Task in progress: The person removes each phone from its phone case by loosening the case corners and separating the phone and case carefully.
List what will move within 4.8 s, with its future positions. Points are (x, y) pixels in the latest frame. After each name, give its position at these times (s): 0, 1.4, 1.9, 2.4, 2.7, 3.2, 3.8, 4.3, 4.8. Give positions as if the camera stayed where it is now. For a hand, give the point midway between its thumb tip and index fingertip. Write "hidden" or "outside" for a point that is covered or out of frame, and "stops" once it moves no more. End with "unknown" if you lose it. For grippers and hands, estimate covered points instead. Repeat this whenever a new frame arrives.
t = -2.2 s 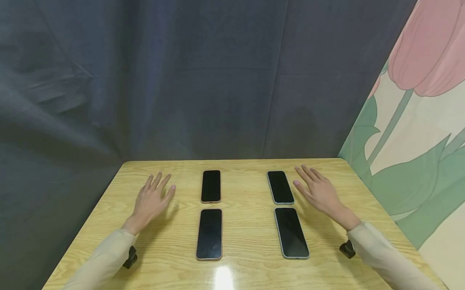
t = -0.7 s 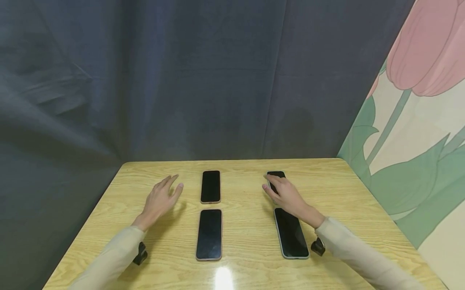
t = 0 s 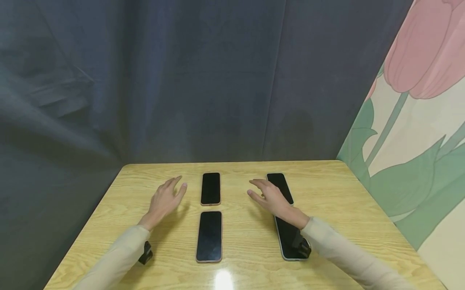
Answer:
left hand: (188, 180) (200, 181) (204, 185) (207, 190) (208, 190) (209, 187) (212, 190) stops
right hand: (253, 187) (232, 198) (226, 201) (227, 208) (225, 209) (222, 210) (225, 214) (225, 214) (224, 209)

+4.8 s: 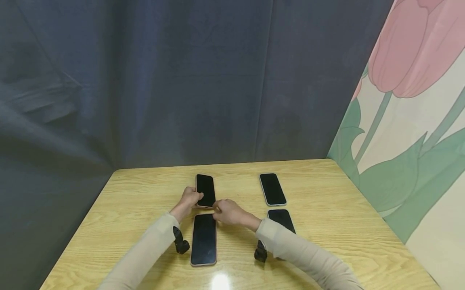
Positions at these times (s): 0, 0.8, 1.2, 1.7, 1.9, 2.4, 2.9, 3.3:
blue phone with black screen: (206, 191) (211, 189) (213, 188) (218, 190) (220, 190) (223, 190) (226, 192) (229, 193)
pink phone case: (206, 192) (211, 190) (213, 189) (218, 191) (220, 191) (223, 191) (226, 193) (229, 194)
left hand: (206, 195) (210, 191) (212, 191) (216, 192) (218, 192) (224, 193) (229, 193) (232, 193)
right hand: (218, 210) (228, 197) (231, 187) (230, 184) (230, 182) (233, 176) (236, 174) (238, 173)

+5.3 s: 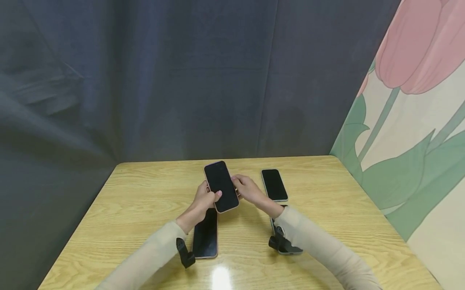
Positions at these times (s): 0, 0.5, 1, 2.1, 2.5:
left hand: (224, 188) (225, 178) (228, 182) (224, 184) (223, 185)
right hand: (235, 180) (239, 184) (245, 183) (239, 187) (238, 189)

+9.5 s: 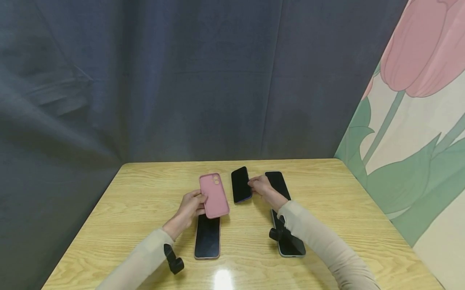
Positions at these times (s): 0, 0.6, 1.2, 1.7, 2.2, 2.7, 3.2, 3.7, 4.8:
pink phone case: (214, 196) (215, 196) (215, 196) (215, 198) (213, 197) (214, 195) (214, 189) (215, 185) (211, 188)
left hand: (211, 194) (212, 194) (212, 194) (212, 194) (210, 194) (210, 192) (210, 187) (210, 184) (207, 185)
right hand: (254, 182) (255, 183) (256, 184) (257, 184) (259, 185) (258, 184) (259, 191) (262, 193) (265, 194)

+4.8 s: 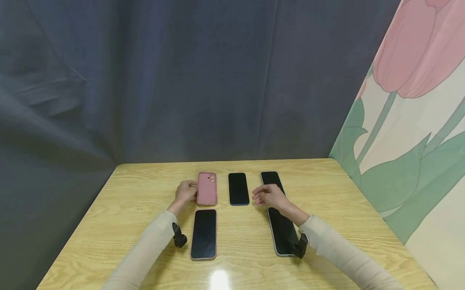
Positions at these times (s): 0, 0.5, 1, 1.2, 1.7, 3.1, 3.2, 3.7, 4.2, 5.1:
left hand: (203, 185) (202, 186) (201, 187) (199, 187) (199, 187) (207, 192) (207, 192) (209, 192) (211, 192) (213, 194)
right hand: (261, 194) (262, 194) (263, 195) (264, 195) (271, 190) (279, 193) (279, 193) (280, 191) (283, 186) (285, 181)

